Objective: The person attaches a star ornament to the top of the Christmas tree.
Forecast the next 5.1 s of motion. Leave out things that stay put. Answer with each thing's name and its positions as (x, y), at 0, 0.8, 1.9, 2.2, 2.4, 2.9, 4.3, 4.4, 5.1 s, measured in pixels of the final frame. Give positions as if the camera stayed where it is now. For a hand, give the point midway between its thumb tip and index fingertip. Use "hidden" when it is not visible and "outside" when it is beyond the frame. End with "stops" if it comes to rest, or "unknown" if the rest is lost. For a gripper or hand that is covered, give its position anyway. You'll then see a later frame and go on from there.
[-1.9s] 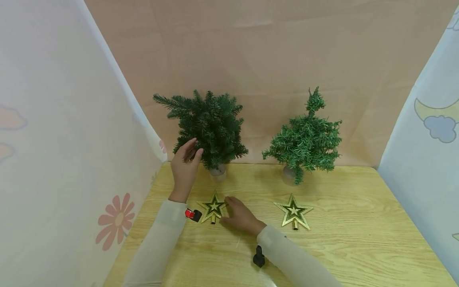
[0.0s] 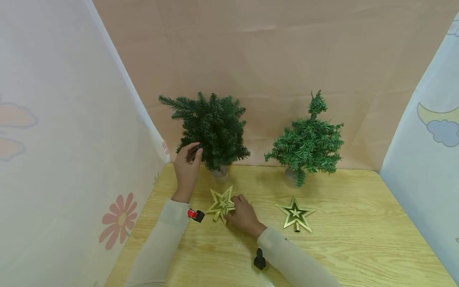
gold star tree topper: (222, 203) (222, 203) (222, 206) (223, 205) (224, 204) (226, 202) (236, 186) (237, 183) (244, 175)
right hand: (230, 210) (230, 207) (231, 208) (232, 210) (232, 208) (235, 205) (246, 192) (247, 190) (255, 180)

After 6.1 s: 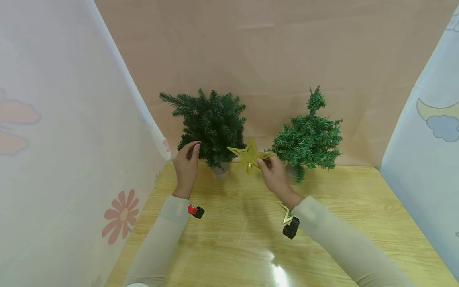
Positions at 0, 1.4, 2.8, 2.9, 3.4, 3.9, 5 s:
gold star tree topper: (250, 155) (242, 136) (236, 128) (235, 126) (230, 117) (225, 108) (223, 91)
right hand: (262, 159) (255, 139) (247, 131) (247, 129) (241, 120) (238, 111) (235, 95)

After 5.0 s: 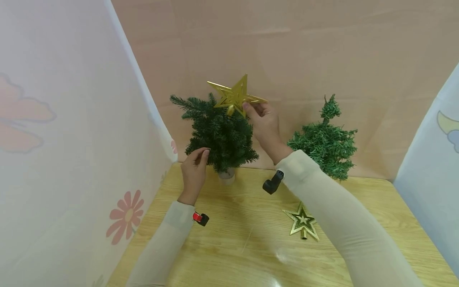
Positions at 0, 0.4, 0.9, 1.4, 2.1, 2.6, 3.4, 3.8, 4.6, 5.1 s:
gold star tree topper: (235, 96) (234, 93) (228, 90) (226, 88) (222, 91) (222, 94) (221, 99) (220, 101) (216, 102) (212, 105)
right hand: (247, 100) (246, 96) (240, 93) (238, 93) (232, 96) (233, 98) (232, 103) (230, 104) (227, 106) (223, 108)

